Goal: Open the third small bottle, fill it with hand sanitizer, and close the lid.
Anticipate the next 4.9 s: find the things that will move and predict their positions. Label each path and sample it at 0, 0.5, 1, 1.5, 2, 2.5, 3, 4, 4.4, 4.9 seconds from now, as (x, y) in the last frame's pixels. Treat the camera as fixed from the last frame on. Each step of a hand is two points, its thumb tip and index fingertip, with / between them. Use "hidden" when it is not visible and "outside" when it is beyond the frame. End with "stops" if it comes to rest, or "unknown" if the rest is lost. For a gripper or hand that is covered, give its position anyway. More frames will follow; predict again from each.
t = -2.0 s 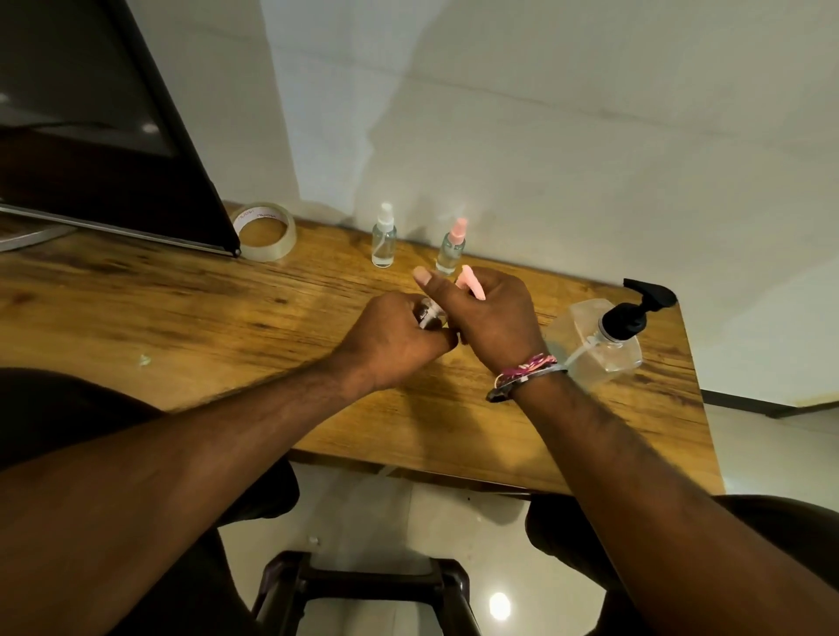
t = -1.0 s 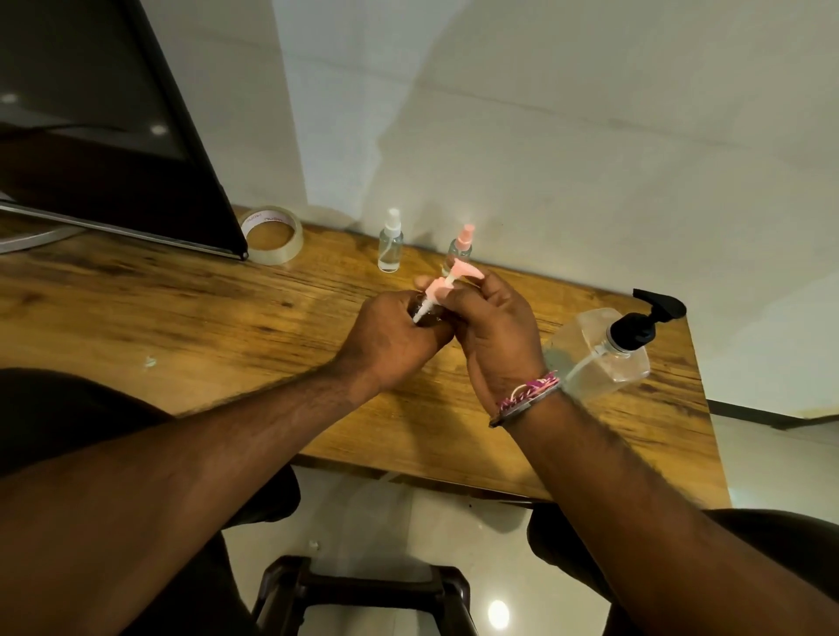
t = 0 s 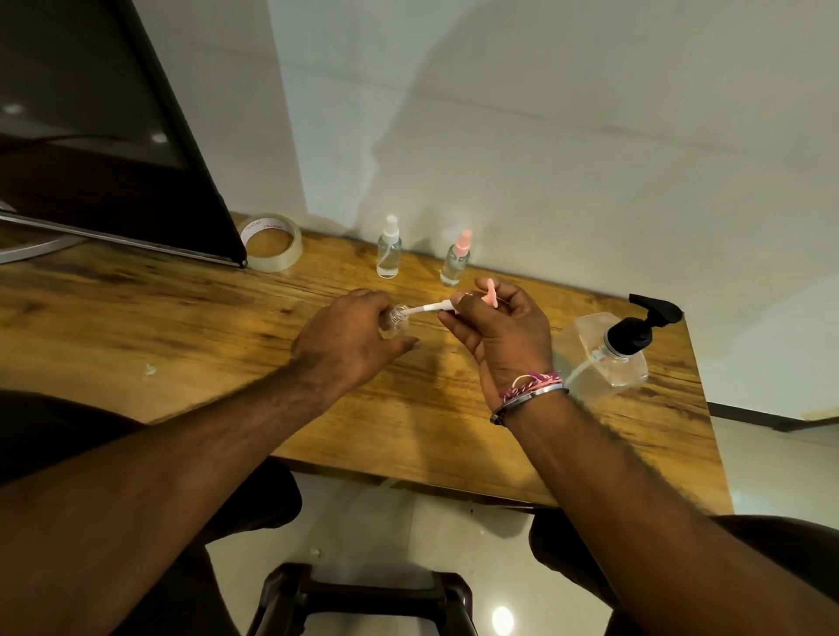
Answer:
small clear plastic bottle: (391, 323) (362, 308) (397, 328) (412, 307) (498, 248) (595, 288) (596, 307) (591, 315) (594, 326) (582, 317)
pink pump cap with white tube: (465, 302) (445, 347) (443, 380) (449, 388) stops
left hand: (424, 337)/(393, 323) (383, 314)/(374, 298) (411, 337)/(406, 320) (424, 322)/(418, 306) (518, 266)/(509, 242) (587, 307)/(617, 277) (592, 330)/(618, 285) (587, 334)/(605, 297) (602, 345)/(609, 304) (591, 341)/(599, 299)
right hand: (454, 304)/(475, 287) (433, 350)/(444, 331) (434, 395)/(429, 374) (448, 333)/(444, 319) (545, 246)/(521, 240) (678, 245)/(658, 249) (635, 233)/(599, 287) (663, 254)/(605, 302) (663, 295)/(625, 324) (656, 307)/(620, 305)

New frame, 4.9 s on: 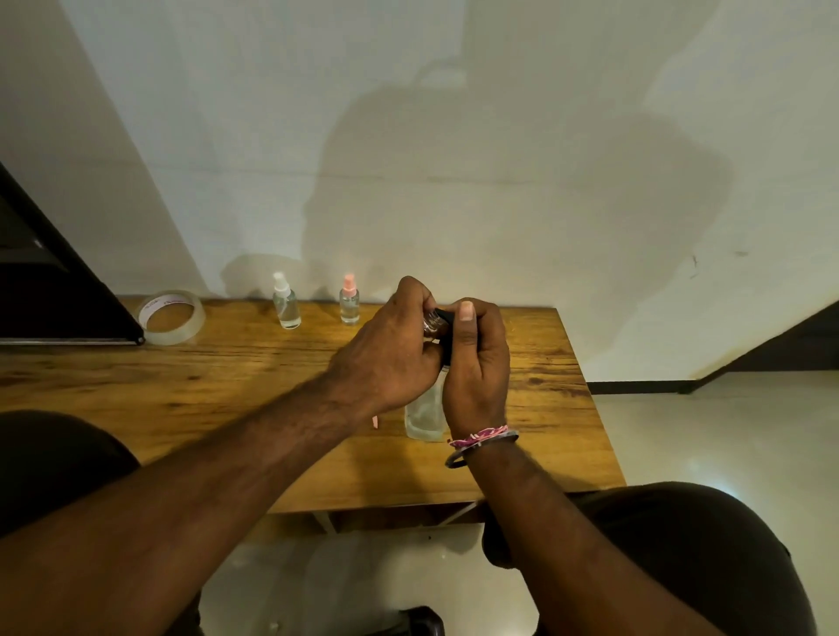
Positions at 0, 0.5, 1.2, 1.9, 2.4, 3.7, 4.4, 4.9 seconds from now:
small clear plastic bottle: (429, 327) (425, 324) (424, 335) (425, 339) (422, 340) (424, 344) (428, 339) (421, 341)
left hand: (442, 345)/(436, 310) (429, 341)/(428, 307) (439, 348)/(432, 314) (435, 358)/(429, 330) (435, 358)/(429, 331) (433, 363)/(432, 341) (433, 357)/(434, 333) (426, 362)/(432, 339)
right hand: (467, 308)/(448, 311) (461, 300)/(438, 317) (428, 262)/(418, 321) (435, 263)/(428, 330) (443, 294)/(433, 296) (450, 300)/(438, 302) (421, 265)/(420, 327) (436, 295)/(427, 290)

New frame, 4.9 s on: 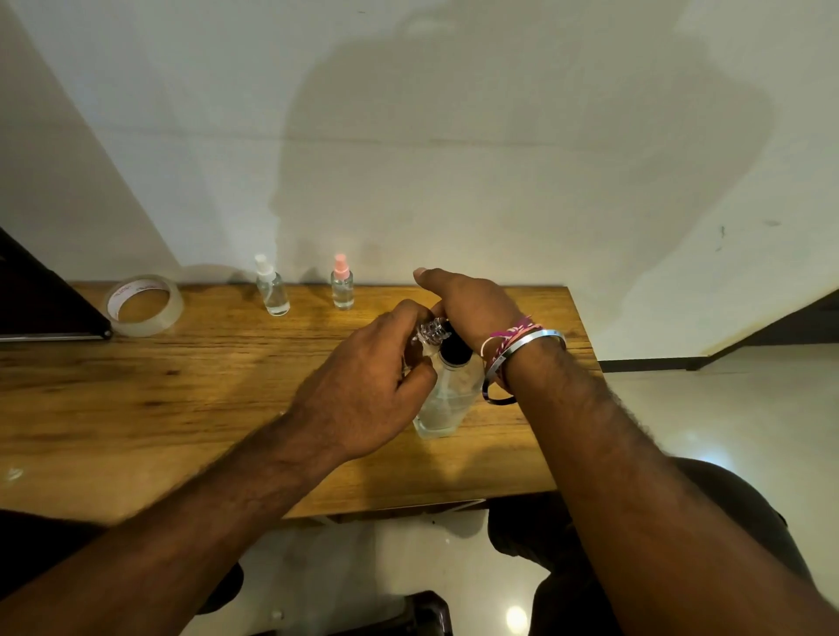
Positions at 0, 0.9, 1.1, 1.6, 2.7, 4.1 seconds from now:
right hand: (440, 280)/(428, 273) (429, 237)/(425, 305) (418, 245)/(424, 307) (456, 286)/(453, 252) (455, 269)/(444, 273) (434, 263)/(422, 294)

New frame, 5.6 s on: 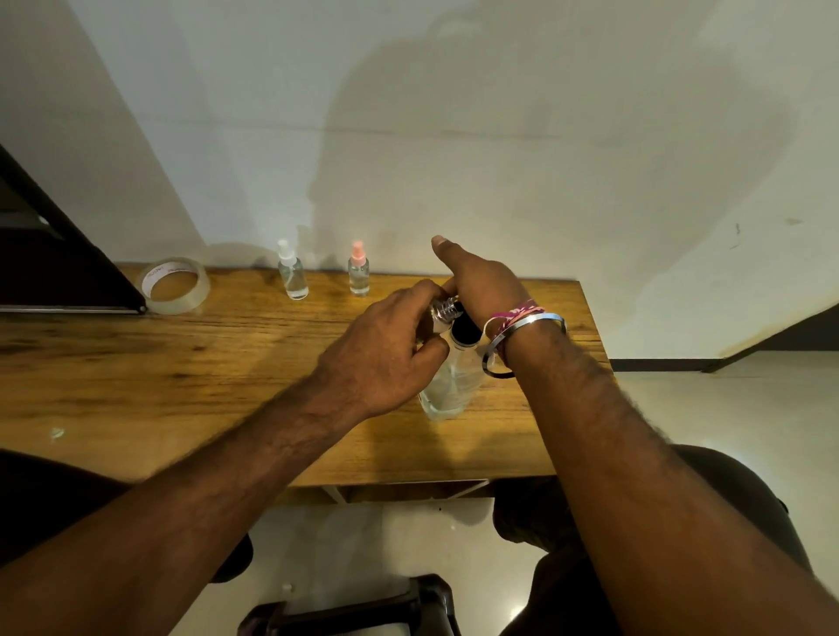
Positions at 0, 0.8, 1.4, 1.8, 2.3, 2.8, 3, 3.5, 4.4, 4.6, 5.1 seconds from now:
left hand: (442, 334)/(448, 311) (441, 330)/(452, 296) (444, 336)/(451, 305) (448, 335)/(458, 298) (444, 333)/(457, 283) (443, 340)/(446, 312) (442, 332)/(453, 293) (449, 332)/(455, 283) (445, 332)/(457, 275) (447, 332)/(462, 273) (449, 334)/(460, 281)
right hand: (446, 239)/(435, 278) (432, 223)/(431, 277) (437, 239)/(433, 286) (464, 223)/(446, 267) (450, 220)/(437, 269) (454, 230)/(444, 273) (447, 223)/(431, 276) (442, 215)/(431, 273) (445, 212)/(431, 275) (453, 206)/(434, 262) (451, 212)/(438, 279)

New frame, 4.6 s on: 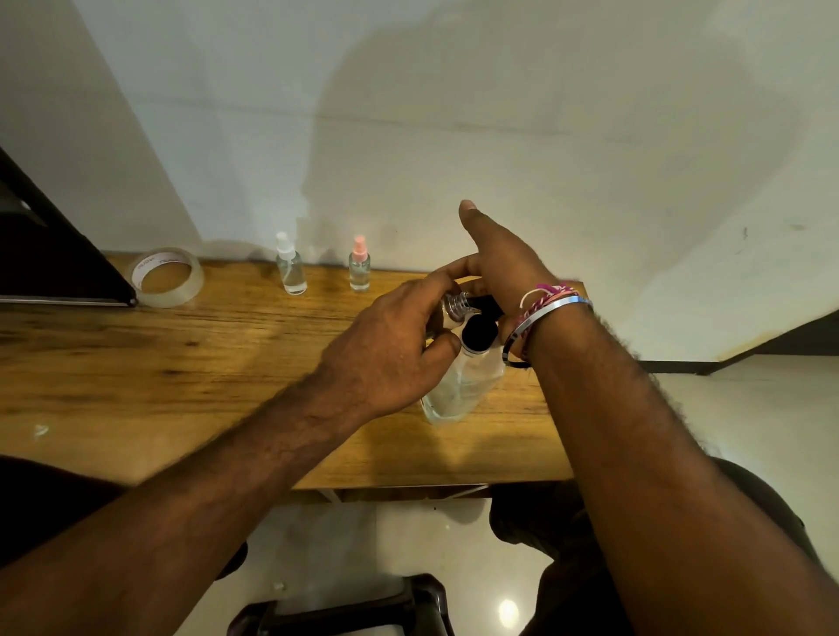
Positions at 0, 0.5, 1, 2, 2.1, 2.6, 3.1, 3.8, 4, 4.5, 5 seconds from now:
left hand: (452, 333)/(468, 273) (454, 336)/(466, 281) (452, 340)/(463, 290) (447, 333)/(456, 285) (446, 335)/(456, 288) (449, 332)/(459, 273) (445, 330)/(459, 265) (447, 337)/(457, 281) (448, 340)/(458, 287) (448, 332)/(459, 273) (447, 335)/(454, 284)
right hand: (462, 202)/(440, 260) (460, 209)/(443, 278) (456, 213)/(444, 282) (447, 212)/(435, 283) (447, 213)/(439, 289) (452, 204)/(434, 275) (450, 200)/(430, 272) (459, 205)/(433, 282) (456, 204)/(433, 283) (456, 192)/(427, 261) (448, 204)/(435, 277)

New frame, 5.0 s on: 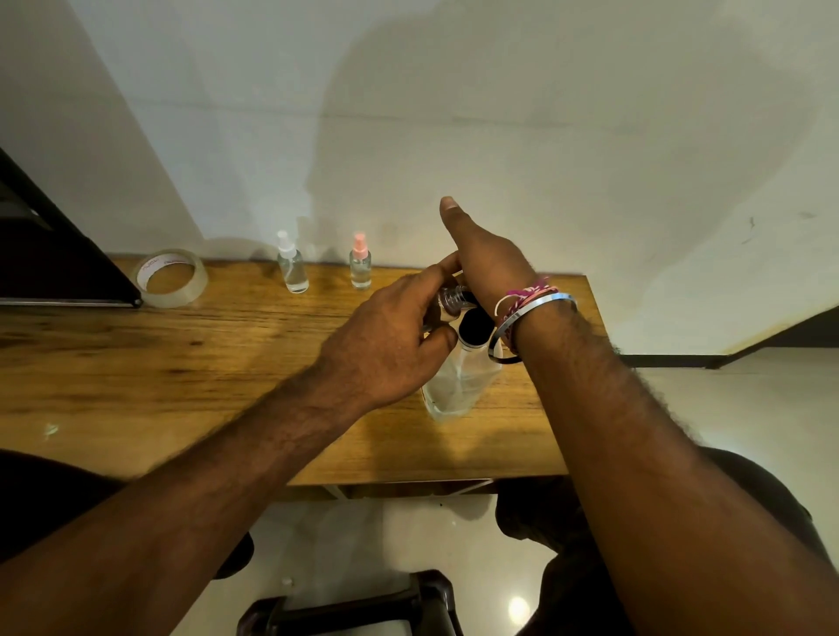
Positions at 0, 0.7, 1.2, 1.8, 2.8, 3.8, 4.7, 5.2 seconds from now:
left hand: (450, 329)/(457, 278) (455, 332)/(468, 263) (454, 327)/(464, 267) (452, 330)/(464, 266) (455, 328)/(465, 255) (457, 328)/(466, 274) (462, 329)/(464, 290) (457, 333)/(463, 282)

